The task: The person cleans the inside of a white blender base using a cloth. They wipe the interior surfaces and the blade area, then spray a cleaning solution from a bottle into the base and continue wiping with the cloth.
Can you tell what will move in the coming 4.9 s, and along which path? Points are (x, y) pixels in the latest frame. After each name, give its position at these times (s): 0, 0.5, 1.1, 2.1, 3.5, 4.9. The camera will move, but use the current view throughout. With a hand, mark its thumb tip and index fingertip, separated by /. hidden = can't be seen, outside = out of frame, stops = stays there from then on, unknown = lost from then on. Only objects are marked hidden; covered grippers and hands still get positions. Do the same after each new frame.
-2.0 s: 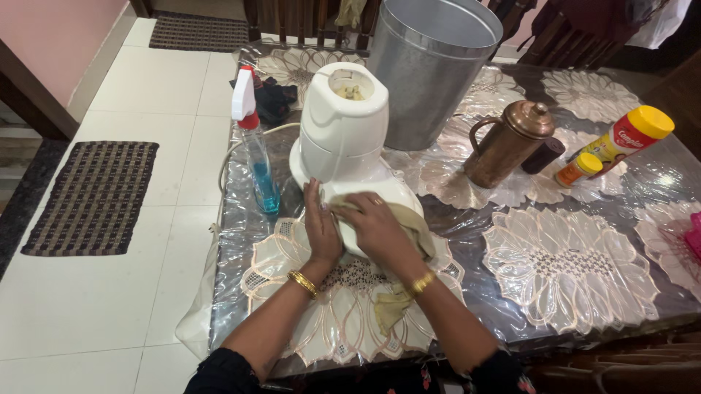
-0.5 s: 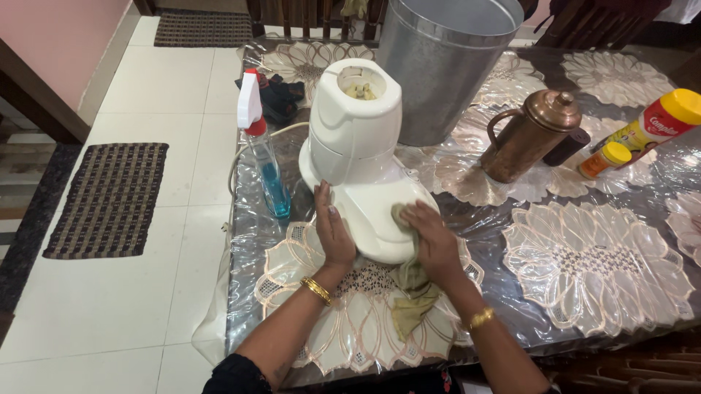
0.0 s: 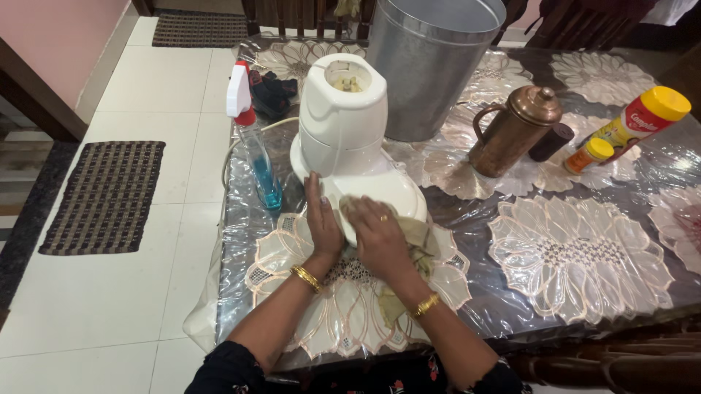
olive green cloth: (410, 250) (397, 264) (409, 248) (405, 253) (394, 256) (396, 257)
left hand: (323, 197)/(313, 173) (330, 196)/(322, 174) (319, 196)/(313, 171) (357, 206)/(334, 172) (354, 201)/(338, 173) (326, 77)/(322, 78)
right hand: (362, 229)/(350, 209) (407, 221)/(406, 197) (340, 226)/(337, 194) (417, 191)/(412, 176) (405, 211)/(412, 189) (370, 255)/(421, 205)

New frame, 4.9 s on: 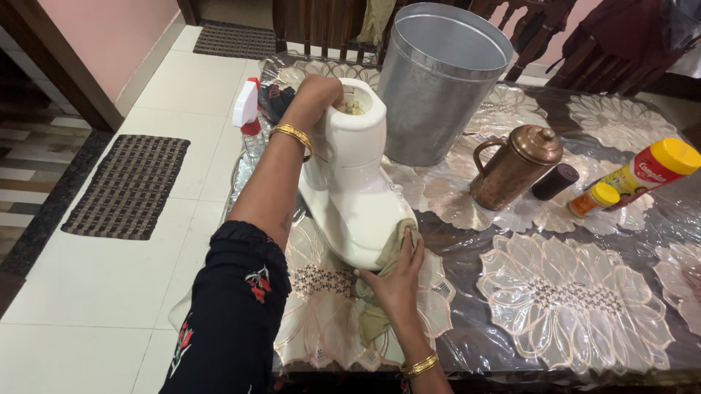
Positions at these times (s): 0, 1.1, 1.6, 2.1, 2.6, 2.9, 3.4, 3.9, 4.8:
white blender base: (353, 173) (371, 178) (371, 178) (371, 178) (371, 178) (371, 178) (361, 175) (349, 173) (330, 176)
olive green cloth: (381, 279) (405, 281) (408, 284) (393, 296) (394, 295) (404, 284) (396, 280) (413, 261) (315, 225)
spray bottle of blue cleaner: (251, 131) (251, 131) (348, 185) (515, 215) (505, 215) stops
left hand: (335, 99)/(332, 100) (274, 158)/(214, 136) (355, 183)/(336, 145) (532, 213)/(530, 172) (495, 222)/(514, 176) (367, 83)/(345, 43) (335, 114)/(343, 96) (302, 172)/(295, 132) (289, 179)/(285, 142)
right hand: (356, 274)/(412, 231) (422, 270)/(431, 240) (383, 309)/(373, 274) (386, 299)/(384, 270) (394, 296)/(389, 263) (430, 266)/(442, 244) (421, 241)/(443, 232) (436, 194)/(448, 181) (319, 179)/(308, 152)

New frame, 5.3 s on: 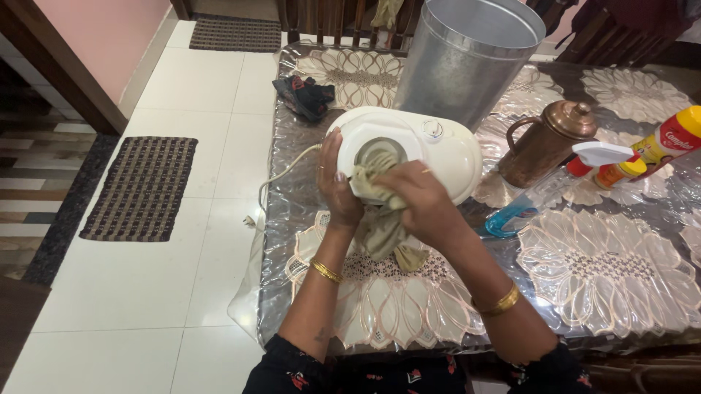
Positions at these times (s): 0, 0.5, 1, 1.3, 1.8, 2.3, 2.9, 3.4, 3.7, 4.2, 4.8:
white blender base: (396, 153) (397, 155) (408, 155) (420, 163) (436, 160) (428, 149) (419, 155) (418, 158) (417, 158) (420, 159) (425, 157)
olive green cloth: (381, 213) (406, 208) (413, 207) (423, 214) (434, 203) (421, 218) (423, 214) (422, 215) (419, 221) (414, 225) (412, 225)
left hand: (339, 173)/(339, 136) (394, 207)/(344, 140) (419, 199)/(359, 140) (429, 204)/(370, 149) (406, 201)/(388, 112) stops
right hand: (401, 195)/(381, 176) (416, 145)/(417, 131) (436, 129)/(432, 118) (440, 136)/(437, 124) (459, 142)/(470, 128) (457, 156)/(443, 142) (405, 156)/(407, 146) (411, 163)/(409, 155) (411, 167)/(411, 156) (407, 171)/(408, 161) (402, 168)/(402, 157)

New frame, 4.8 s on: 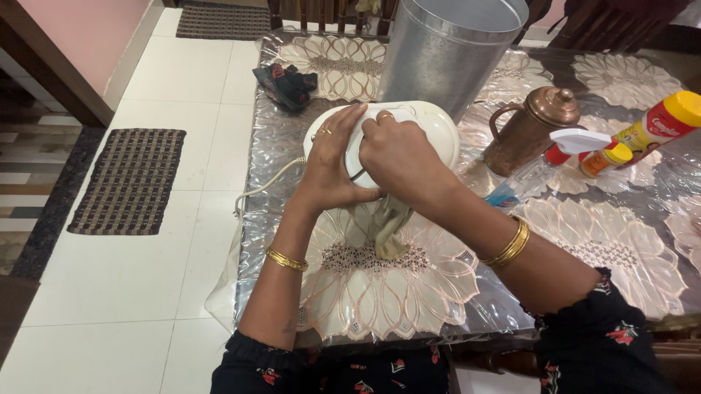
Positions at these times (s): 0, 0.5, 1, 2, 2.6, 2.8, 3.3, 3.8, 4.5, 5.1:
olive green cloth: (390, 217) (391, 213) (395, 218) (378, 221) (402, 218) (401, 229) (398, 228) (398, 220) (398, 217) (406, 209)
right hand: (380, 158)/(380, 147) (423, 151)/(416, 142) (403, 157)/(403, 146) (388, 150)/(391, 149) (433, 164)/(432, 151) (433, 184)/(431, 173) (428, 177)/(423, 172) (389, 150)/(394, 142) (442, 143)/(433, 145) (427, 146)/(432, 128)

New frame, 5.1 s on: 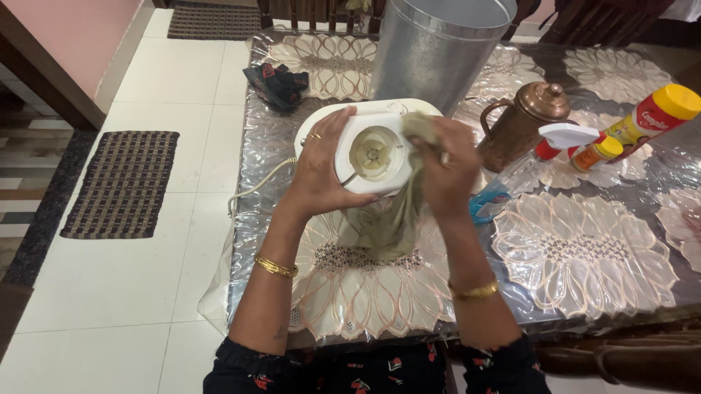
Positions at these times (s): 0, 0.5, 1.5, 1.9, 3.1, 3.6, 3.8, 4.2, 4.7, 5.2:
olive green cloth: (396, 206) (371, 208) (375, 207) (374, 216) (353, 226) (349, 220) (355, 225) (352, 229) (350, 228) (340, 216)
left hand: (375, 199)/(351, 107) (371, 193)/(346, 105) (371, 194)/(336, 96) (371, 191)/(328, 92) (365, 187)/(345, 106) (365, 184)/(344, 102) (368, 181)/(346, 102) (367, 180)/(345, 100) (365, 173)/(344, 95) (358, 173)/(343, 96)
right hand: (416, 141)/(420, 124) (352, 155)/(352, 133) (372, 137)/(366, 112) (350, 161)/(336, 144) (346, 141)/(343, 129) (350, 147)/(345, 138) (354, 165)/(350, 153) (352, 173)/(348, 160) (350, 163)/(346, 149) (337, 126)/(334, 114)

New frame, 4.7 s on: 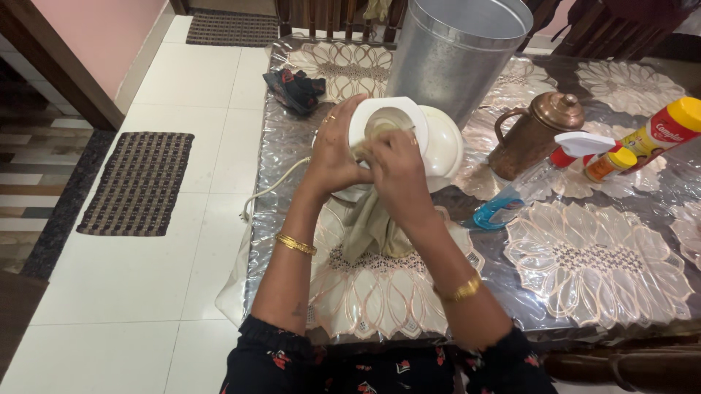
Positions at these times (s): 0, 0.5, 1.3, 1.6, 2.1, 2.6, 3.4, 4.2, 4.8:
olive green cloth: (372, 217) (364, 206) (368, 211) (372, 211) (374, 213) (370, 206) (369, 233) stops
spray bottle of blue cleaner: (533, 181) (533, 181) (533, 181) (533, 181) (533, 181) (533, 181) (528, 181) (405, 238) (400, 235)
left hand: (381, 171)/(364, 95) (374, 170)/(363, 96) (380, 173)/(361, 96) (383, 171)/(361, 97) (382, 176)/(361, 98) (385, 175)/(362, 99) (391, 190)/(371, 109) (392, 191)/(370, 112) (387, 195)/(369, 113)
right hand: (368, 160)/(364, 147) (356, 124)/(354, 113) (371, 156)/(367, 144) (363, 144)/(365, 134) (373, 169)/(370, 156) (387, 133)/(391, 121) (526, 156)/(560, 143) (384, 205)/(377, 187) (375, 199)/(376, 196)

